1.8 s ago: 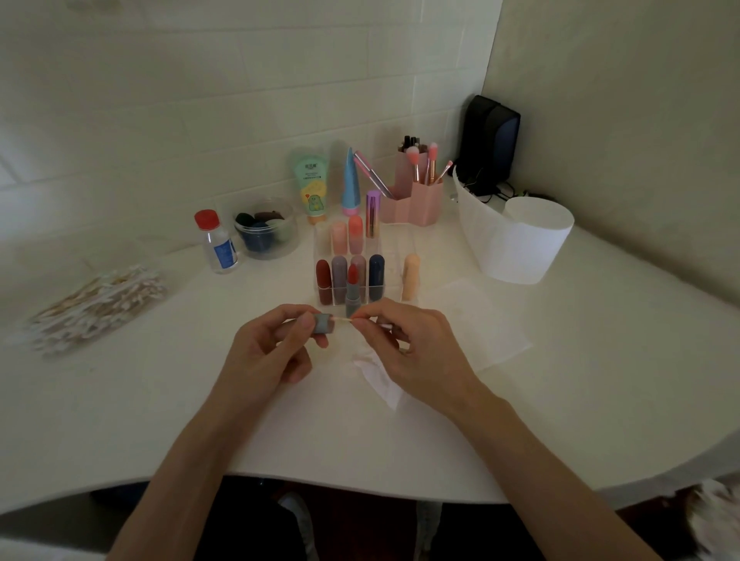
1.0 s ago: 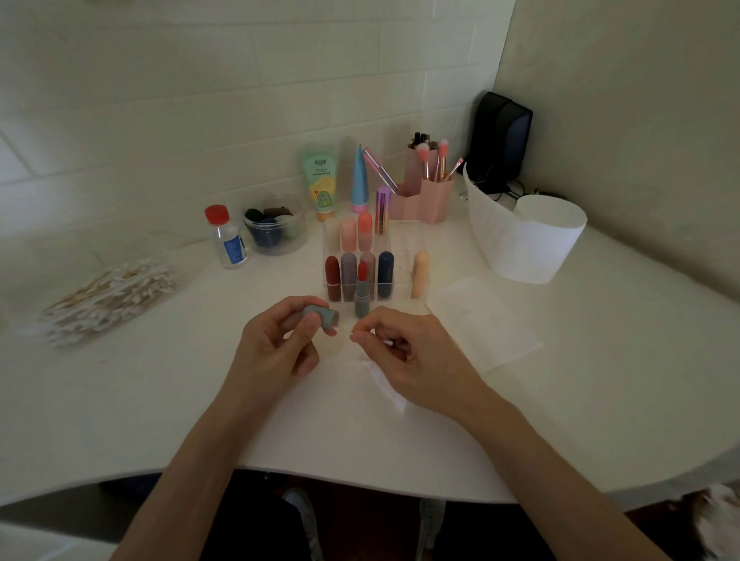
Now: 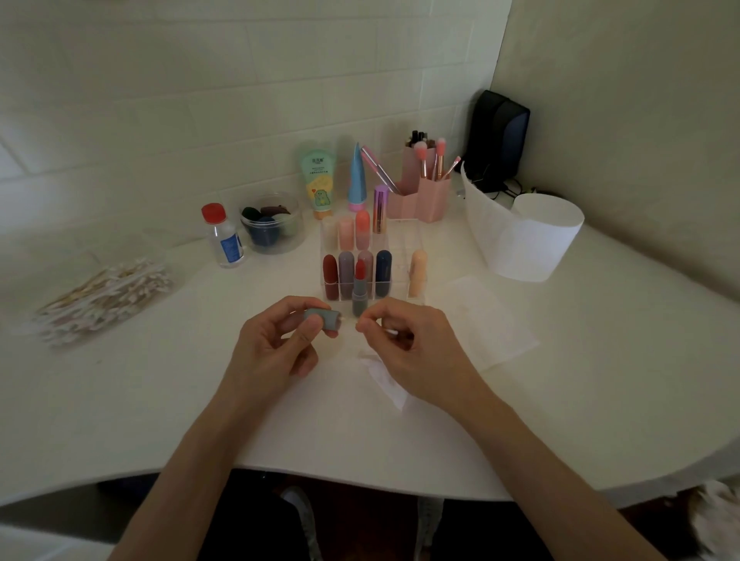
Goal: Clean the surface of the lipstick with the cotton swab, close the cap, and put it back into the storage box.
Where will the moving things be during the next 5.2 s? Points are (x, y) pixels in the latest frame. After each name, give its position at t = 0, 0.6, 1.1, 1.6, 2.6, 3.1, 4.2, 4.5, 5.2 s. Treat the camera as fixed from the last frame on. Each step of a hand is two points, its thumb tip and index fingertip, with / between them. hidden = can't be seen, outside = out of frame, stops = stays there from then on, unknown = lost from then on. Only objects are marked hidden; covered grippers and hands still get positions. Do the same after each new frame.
gray-blue lipstick cap: (324, 319) (326, 315) (335, 323) (326, 322) (300, 313) (287, 315) (267, 318) (259, 319) (313, 299)
gray-blue lipstick with red tip: (360, 294) (360, 294) (360, 294) (360, 294) (351, 296) (331, 306) (326, 309) (324, 311) (354, 286)
cotton swab: (358, 325) (382, 310) (475, 300) (470, 307) stops
left hand: (315, 318)/(327, 313) (320, 317)/(326, 309) (334, 336)/(342, 308) (330, 332)/(326, 314) (338, 306)/(340, 284) (319, 298)/(327, 283) (313, 297)/(318, 292) (311, 295)/(312, 304) (314, 306)/(306, 262)
right hand: (362, 320)/(360, 324) (390, 312)/(388, 312) (476, 298)/(472, 297) (475, 280)/(475, 276) (334, 314)/(341, 313) (334, 328)/(336, 326) (331, 324)/(337, 315) (324, 322)/(342, 315) (351, 300)/(364, 279)

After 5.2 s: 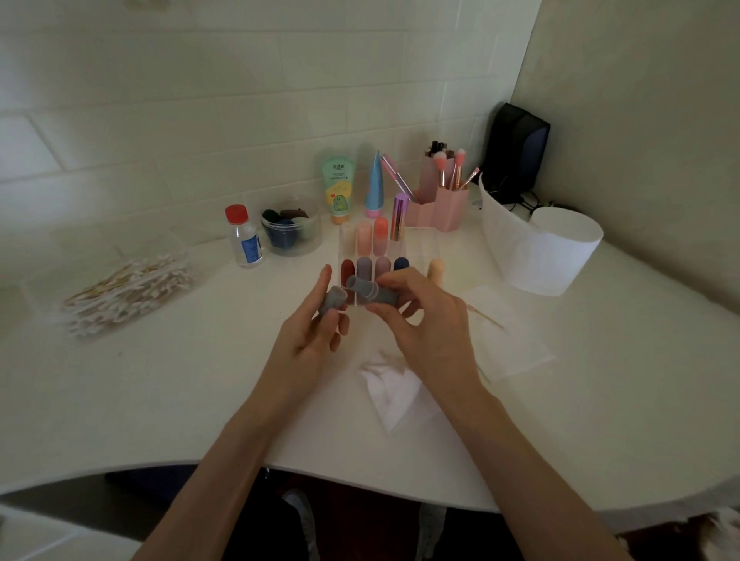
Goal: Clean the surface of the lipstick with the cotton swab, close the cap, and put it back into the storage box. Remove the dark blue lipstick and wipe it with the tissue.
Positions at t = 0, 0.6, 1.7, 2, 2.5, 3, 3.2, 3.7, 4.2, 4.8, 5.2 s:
gray-blue lipstick cap: (332, 302) (341, 301) (339, 305) (373, 284) (440, 240) (420, 264) stops
gray-blue lipstick with red tip: (372, 291) (375, 299) (359, 319) (378, 296) (428, 264) (415, 288) stops
dark blue lipstick: (399, 290) (399, 290) (399, 290) (399, 290) (399, 290) (399, 290) (399, 290) (398, 289) (376, 301) (365, 321) (374, 309)
dark blue lipstick cap: (401, 264) (401, 264) (401, 264) (401, 264) (401, 264) (401, 264) (401, 264) (403, 264) (364, 292) (329, 310) (317, 312)
left hand: (332, 309)/(326, 265) (342, 305)/(337, 294) (345, 310)/(337, 288) (343, 307)/(332, 279) (329, 315)/(343, 305) (327, 318)/(344, 309) (325, 319)/(343, 310) (326, 317)/(343, 309) (346, 306)/(352, 295) (335, 313)/(339, 297) (329, 315)/(329, 297)
right hand: (369, 305)/(382, 285) (373, 311)/(378, 287) (343, 323)/(355, 297) (369, 296)/(380, 285) (435, 246)/(442, 230) (416, 272)/(420, 255) (415, 279)/(417, 260) (401, 274)/(410, 257) (359, 311)/(369, 288) (346, 327)/(347, 305) (372, 321)/(365, 296)

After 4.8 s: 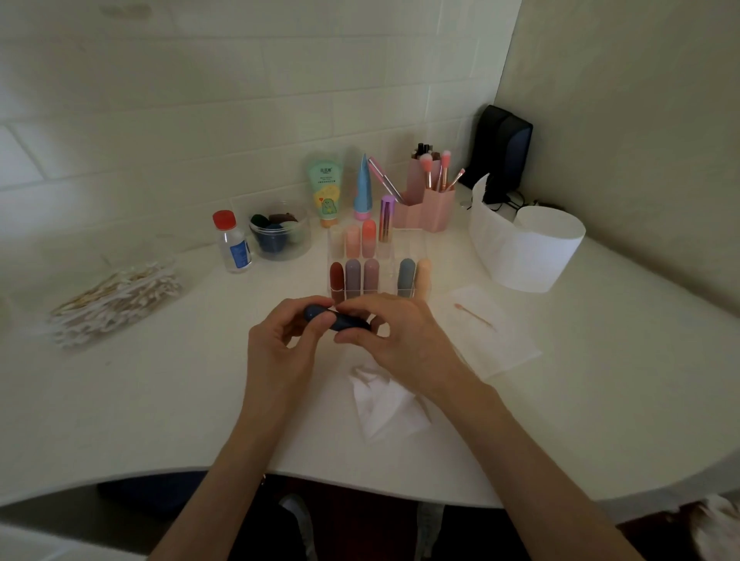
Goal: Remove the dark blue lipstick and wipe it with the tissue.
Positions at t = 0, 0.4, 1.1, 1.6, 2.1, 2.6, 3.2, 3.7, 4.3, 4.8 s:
dark blue lipstick: (353, 323) (361, 311) (368, 303) (348, 318) (343, 317) (339, 319) (332, 315) (340, 303) (329, 298) (347, 313)
dark blue lipstick cap: (318, 313) (307, 315) (300, 318) stops
crumpled white tissue: (385, 401) (385, 401) (385, 401) (385, 401) (385, 401) (385, 401) (385, 401) (385, 401) (387, 409) (397, 344)
left hand: (324, 316)/(328, 300) (319, 318)/(318, 301) (333, 321)/(310, 286) (336, 319)/(330, 307) (322, 313)/(327, 299) (320, 313)/(336, 305) (320, 311)/(334, 295) (348, 321)/(351, 309) (333, 313)/(337, 302) (343, 324)/(356, 317)
right hand: (336, 330)/(336, 307) (361, 323)/(354, 298) (370, 318)/(364, 291) (348, 331)/(352, 309) (361, 311)/(345, 318) (357, 306)/(339, 342) (347, 322)/(335, 343) (357, 307)/(342, 333) (382, 409)/(376, 369) (376, 347)/(372, 311)

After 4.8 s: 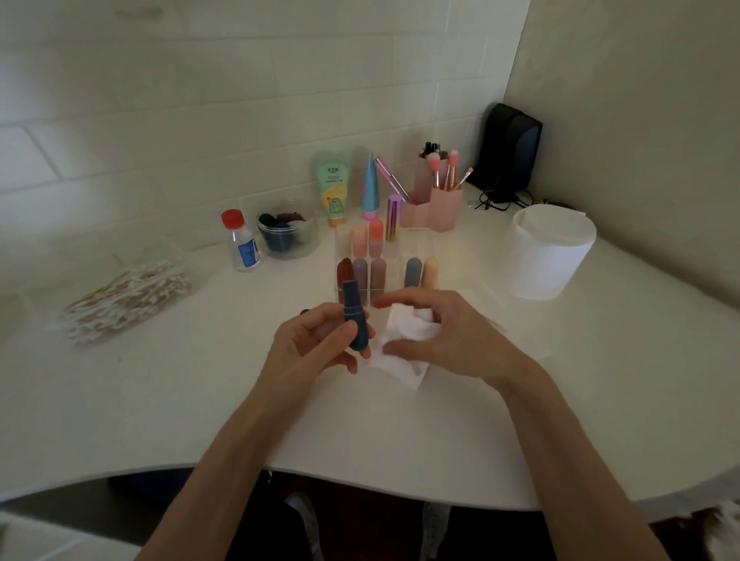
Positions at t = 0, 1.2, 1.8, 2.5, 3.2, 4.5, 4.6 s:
dark blue lipstick: (354, 312) (358, 313) (363, 302) (366, 307) (371, 309) (366, 303) (367, 302)
crumpled white tissue: (404, 344) (374, 324) (359, 327) (366, 321) (377, 316) (362, 326) (363, 325)
left hand: (350, 323)/(363, 316) (347, 321)/(377, 342) (360, 336)/(368, 331) (359, 331)/(375, 327) (352, 328)/(378, 329) (351, 331)/(362, 337) (351, 331)/(361, 334)
right hand: (383, 346)/(379, 310) (375, 310)/(357, 305) (364, 308)/(349, 319) (370, 299)/(357, 318) (379, 295)/(362, 313) (360, 303)/(349, 314) (361, 301)/(350, 314)

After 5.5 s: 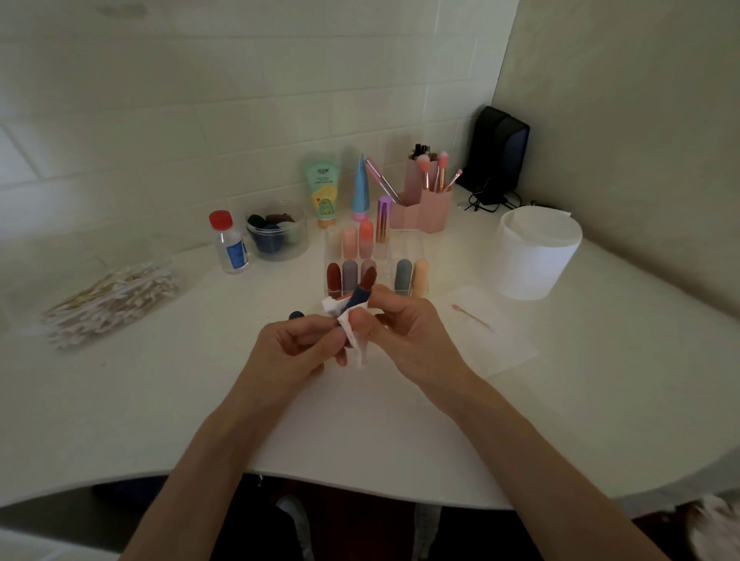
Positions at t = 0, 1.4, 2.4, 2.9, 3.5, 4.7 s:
crumpled white tissue: (350, 326) (353, 336) (408, 310) (398, 332) (389, 344) (318, 334)
left hand: (339, 332)/(351, 333) (350, 342)/(349, 316) (365, 312)/(356, 307) (361, 313)/(354, 312) (305, 314)/(292, 294) (298, 319)/(319, 311)
right hand: (348, 304)/(341, 315) (344, 318)/(344, 309) (404, 292)/(399, 288) (389, 313)/(383, 311) (381, 327)/(373, 322) (326, 329)/(335, 314)

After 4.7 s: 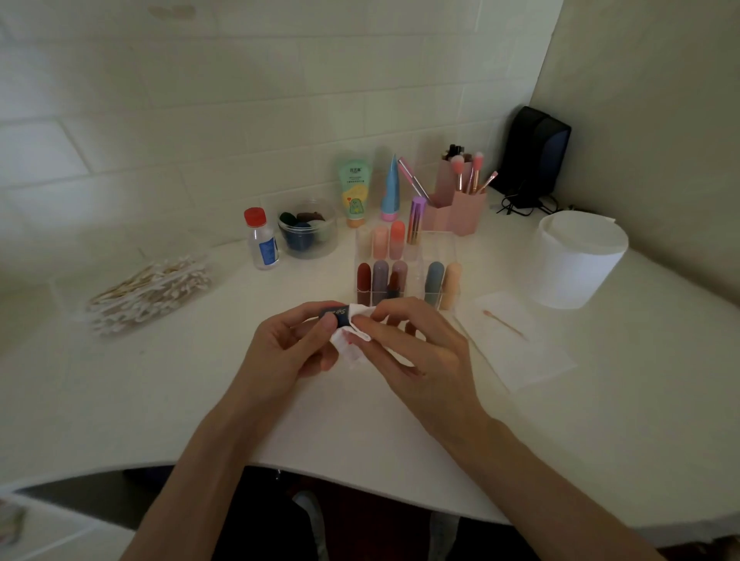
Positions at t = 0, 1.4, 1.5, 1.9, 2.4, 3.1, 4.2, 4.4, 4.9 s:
dark blue lipstick cap: (336, 317) (356, 324) (350, 321) (353, 327) stops
crumpled white tissue: (350, 334) (370, 345) stops
left hand: (330, 318)/(351, 311) (336, 320)/(352, 336) (341, 327)/(349, 319) (338, 321)/(355, 334) (340, 324)/(355, 334) (340, 324)/(357, 311) (347, 336)/(353, 326) (350, 325)/(354, 315) (339, 321)/(356, 322)
right hand: (358, 330)/(367, 314) (377, 325)/(374, 322) (370, 326)/(369, 322) (375, 329)/(371, 326) (373, 328)/(373, 325) (369, 328)/(368, 324) (369, 332)/(371, 329) (371, 329)/(373, 326) (370, 328)/(373, 323)

